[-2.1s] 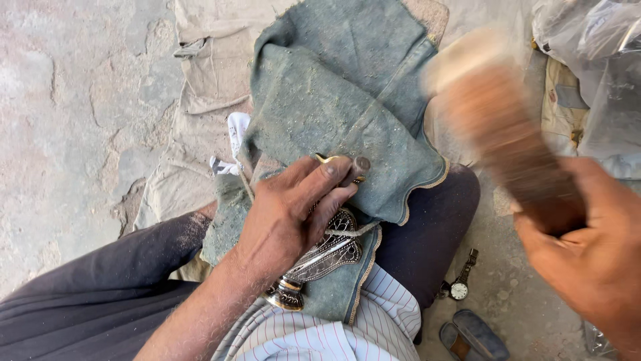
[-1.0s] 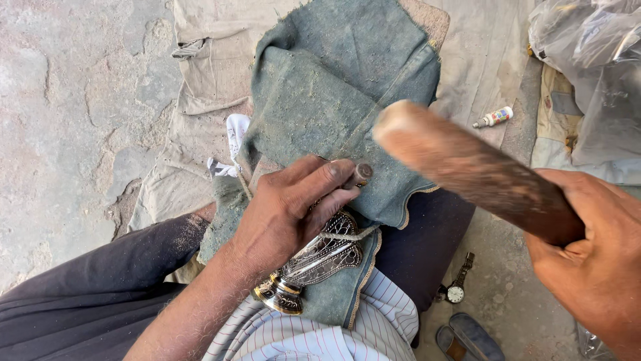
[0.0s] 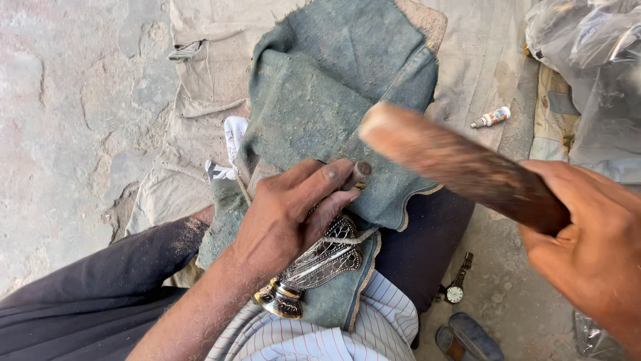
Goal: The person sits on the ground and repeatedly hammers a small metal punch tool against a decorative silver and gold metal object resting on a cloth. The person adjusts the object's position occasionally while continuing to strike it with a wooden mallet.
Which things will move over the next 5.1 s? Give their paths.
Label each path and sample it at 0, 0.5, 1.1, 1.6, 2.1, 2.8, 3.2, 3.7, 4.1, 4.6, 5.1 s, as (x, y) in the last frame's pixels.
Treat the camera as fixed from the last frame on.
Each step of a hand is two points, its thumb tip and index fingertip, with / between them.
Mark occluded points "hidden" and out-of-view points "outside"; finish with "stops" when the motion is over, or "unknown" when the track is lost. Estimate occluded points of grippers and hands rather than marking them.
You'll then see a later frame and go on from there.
wooden mallet stick: (465, 167) (515, 152) (517, 142) (455, 184) (615, 133) (504, 180) (500, 190) (578, 160) (482, 176) (486, 145) (469, 176)
small metal punch: (359, 172) (361, 178) (360, 179) (356, 185) (360, 184) (366, 187) (368, 187) (350, 171) (358, 173) (356, 172) (367, 179)
left hand: (354, 200)/(358, 166) (353, 202)/(355, 173) (352, 203)/(356, 171) (351, 206)/(353, 176) (353, 209)/(359, 175) (357, 209)/(366, 173) (356, 210)/(371, 174) (354, 200)/(347, 178) (355, 202)/(355, 170) (354, 197)/(353, 168) (359, 201)/(362, 173)
right hand: (521, 215)/(521, 173) (527, 225)/(527, 174) (527, 207)/(532, 174) (523, 228)/(530, 179) (521, 215)/(534, 188) (525, 237)/(548, 199) (529, 235)/(539, 196) (528, 224)/(549, 195) (532, 219)/(542, 183) (538, 211)/(537, 179) (527, 208)/(525, 165)

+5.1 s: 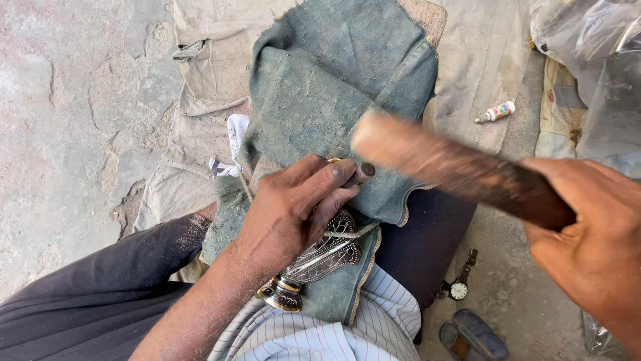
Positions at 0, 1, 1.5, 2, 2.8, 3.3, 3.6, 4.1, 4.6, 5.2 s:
wooden mallet stick: (464, 170) (458, 248) (467, 212) (485, 224) (554, 268) outside (617, 271) (596, 204) (471, 60) (424, 9)
small metal punch: (362, 173) (284, 229) (329, 269) (351, 262) (362, 194) (360, 191) (317, 148) (333, 156) (317, 141) (315, 137)
left hand: (355, 196)/(357, 167) (302, 250)/(289, 228) (343, 289)/(337, 267) (342, 271)/(343, 269) (357, 224)/(360, 188) (350, 211)/(364, 180) (331, 197)/(322, 171) (338, 191)/(337, 161) (327, 171)/(320, 125) (325, 170)/(321, 126)
right hand: (520, 202)/(518, 158) (432, 275)/(440, 255) (426, 238)/(437, 232) unknown

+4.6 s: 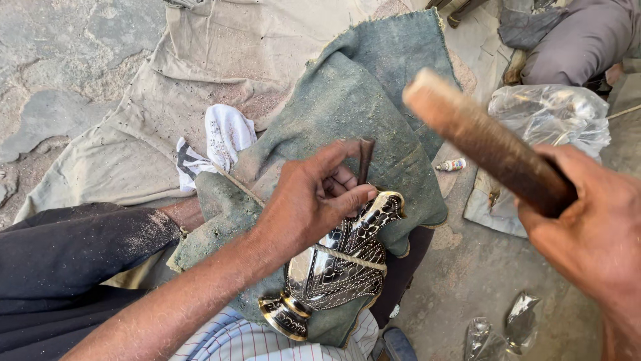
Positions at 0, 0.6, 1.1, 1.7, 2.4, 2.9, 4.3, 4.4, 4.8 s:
wooden mallet stick: (491, 143) (461, 90) (515, 73) (457, 123) (590, 133) (581, 224) (515, 210) (505, 227) (556, 209)
small metal punch: (365, 163) (361, 159) (363, 163) (363, 163) (364, 168) (379, 188) (402, 214) stops
left hand: (369, 194)/(369, 150) (368, 192)/(366, 150) (368, 195)/(365, 157) (369, 194)/(366, 161) (368, 200)/(364, 163) (379, 222)/(387, 184) (385, 242)/(411, 201) (385, 242)/(409, 201) (390, 238)/(414, 198)
right hand: (523, 201)/(522, 172) (529, 156)/(502, 126) (524, 152)/(523, 118) (528, 158)/(514, 129) (527, 140)/(540, 88) (564, 197)/(592, 161) (498, 273)/(511, 241) (495, 273)/(507, 239) (492, 269)/(511, 239)

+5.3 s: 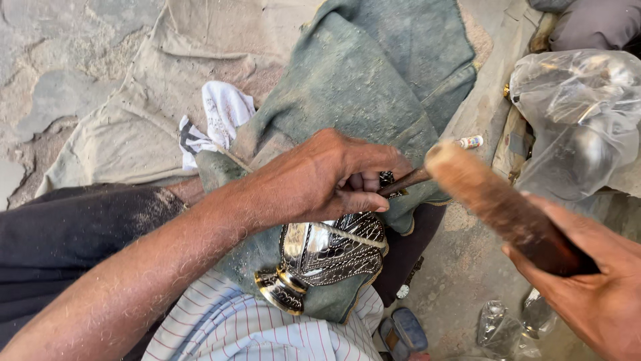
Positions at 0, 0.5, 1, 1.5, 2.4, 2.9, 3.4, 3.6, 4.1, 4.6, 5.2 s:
wooden mallet stick: (509, 211) (581, 175) (554, 157) (536, 133) (499, 177) (507, 156) (572, 221) (476, 228) (496, 219) (507, 177) (532, 159)
small metal punch: (403, 183) (398, 180) (384, 152) (384, 153) (386, 159) (391, 160) (418, 192) (415, 197) (415, 201) (396, 188) (397, 188)
left hand: (387, 211)/(413, 171) (384, 208)/(411, 166) (377, 190)/(382, 157) (379, 187)/(388, 143) (380, 193)/(391, 150) (387, 197)/(400, 157) (400, 216)/(420, 178) (400, 218)/(424, 180) (404, 222)/(422, 189) (388, 215)/(402, 178) (380, 219)/(399, 178)
right hand: (513, 246)/(533, 209) (530, 237)/(533, 210) (521, 222)/(545, 180) (533, 202)/(542, 172) (522, 215)/(521, 178) (521, 216)/(533, 166) (489, 260)/(507, 252) (486, 278)/(502, 265) (485, 277)/(497, 257) (497, 242)/(506, 225) (487, 229)/(491, 198)

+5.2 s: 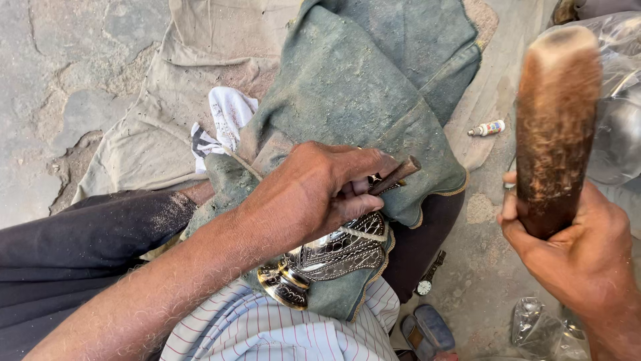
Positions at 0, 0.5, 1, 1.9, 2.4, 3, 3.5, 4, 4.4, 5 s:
wooden mallet stick: (556, 135) (465, 167) (487, 181) (608, 184) (594, 228) (438, 246) (509, 227) (622, 177) (595, 132) outside
small metal punch: (395, 176) (398, 179) (390, 178) (390, 171) (280, 132) (180, 139) (407, 109) (433, 134) (434, 127) (438, 120)
left hand: (378, 210)/(397, 166) (382, 210)/(400, 168) (375, 210)/(393, 160) (378, 205)/(394, 155) (285, 170)/(272, 154) (190, 170)/(187, 144) (405, 149)/(413, 102) (417, 161)/(436, 115) (423, 159)/(441, 115) (426, 153)/(442, 105)
right hand: (508, 218)/(510, 182) (492, 214)/(494, 174) (511, 211)/(511, 179) (545, 215)/(553, 177) (524, 239)/(545, 214) (414, 252)/(424, 235) (468, 251)/(488, 227) (638, 243)/outside outside outside

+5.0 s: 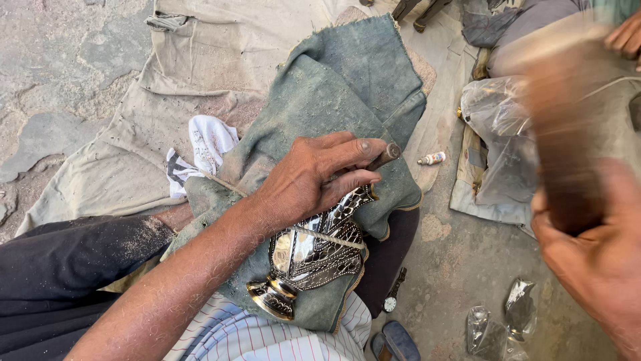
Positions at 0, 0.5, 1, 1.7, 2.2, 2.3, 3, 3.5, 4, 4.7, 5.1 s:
wooden mallet stick: (561, 135) (471, 167) (547, 136) (571, 127) (521, 149) (506, 147) (507, 141) (518, 136) (469, 149) (478, 146) (469, 158)
small metal punch: (384, 157) (384, 158) (382, 161) (385, 157) (383, 162) (378, 162) (356, 143) (365, 153) (365, 151) (363, 152) (360, 153)
left hand: (377, 182)/(386, 147) (378, 184)/(385, 149) (378, 183)/(386, 145) (377, 181)/(387, 143) (374, 186)/(384, 148) (373, 186)/(382, 148) (364, 175)/(349, 157) (363, 181)/(368, 146) (365, 180)/(370, 145) (362, 181)/(363, 147) (360, 182)/(363, 148)
right hand: (539, 218)/(532, 184) (533, 216)/(531, 180) (516, 197)/(523, 160) (534, 212)/(543, 176) (530, 197)/(546, 166) (539, 206)/(547, 175) (545, 200)/(549, 156) (573, 211)/(551, 158) (556, 207)/(539, 159) (533, 192)/(530, 144) (536, 200)/(534, 158)

